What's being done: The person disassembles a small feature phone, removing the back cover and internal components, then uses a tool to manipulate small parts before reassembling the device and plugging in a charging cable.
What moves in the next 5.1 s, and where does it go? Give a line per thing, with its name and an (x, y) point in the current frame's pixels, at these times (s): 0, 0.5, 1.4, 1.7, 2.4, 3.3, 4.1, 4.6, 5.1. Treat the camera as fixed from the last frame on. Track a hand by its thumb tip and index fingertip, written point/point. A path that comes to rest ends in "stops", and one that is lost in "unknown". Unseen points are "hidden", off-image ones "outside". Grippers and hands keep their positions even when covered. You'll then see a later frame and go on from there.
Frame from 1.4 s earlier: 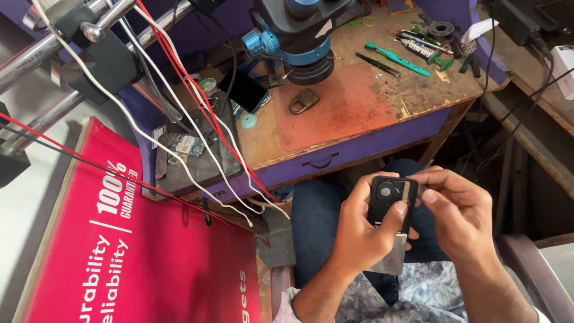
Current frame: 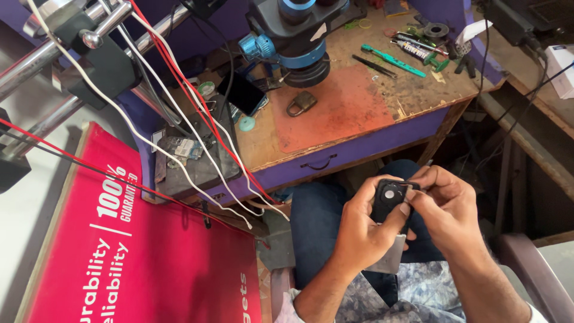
small black feature phone: (391, 220) (394, 219) (392, 224) (396, 222) (397, 220) (394, 220) (373, 211) (379, 211) (357, 181)
left hand: (407, 205)/(404, 183) (410, 209)/(408, 186) (409, 208)/(405, 189) (415, 213)/(413, 194) (417, 215)/(413, 193) (410, 206)/(406, 188) (335, 176)/(370, 163) (361, 182)/(375, 162) (359, 177)/(341, 147)
right hand: (411, 191)/(412, 189) (417, 190)/(417, 190) (422, 194)/(414, 182) (417, 193)/(420, 187) (417, 194)/(423, 189) (415, 192)/(420, 177) (391, 234)/(386, 213) (393, 203)/(402, 165) (392, 198)/(384, 215)

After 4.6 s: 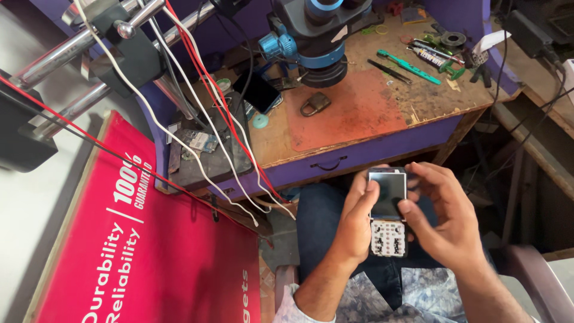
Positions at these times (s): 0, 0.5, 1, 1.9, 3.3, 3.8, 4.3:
small black feature phone: (387, 213) (367, 182) (370, 182) (361, 182) (222, 192) (186, 204) (246, 202)
white charging cable: (239, 127) (239, 127) (239, 127) (239, 127) (239, 127) (243, 134) (245, 153)
left hand: (371, 183)/(385, 165) (369, 178)/(353, 148) (373, 180)/(375, 166) (359, 173)/(370, 167) (184, 191)/(225, 164) (143, 209)/(184, 178) (199, 197)/(238, 175)
right hand: (402, 205)/(413, 168) (400, 201)/(391, 218) (392, 204)/(391, 216) (399, 209)/(391, 215) (316, 238)/(313, 227) (288, 222)/(272, 210) (315, 225)/(313, 205)

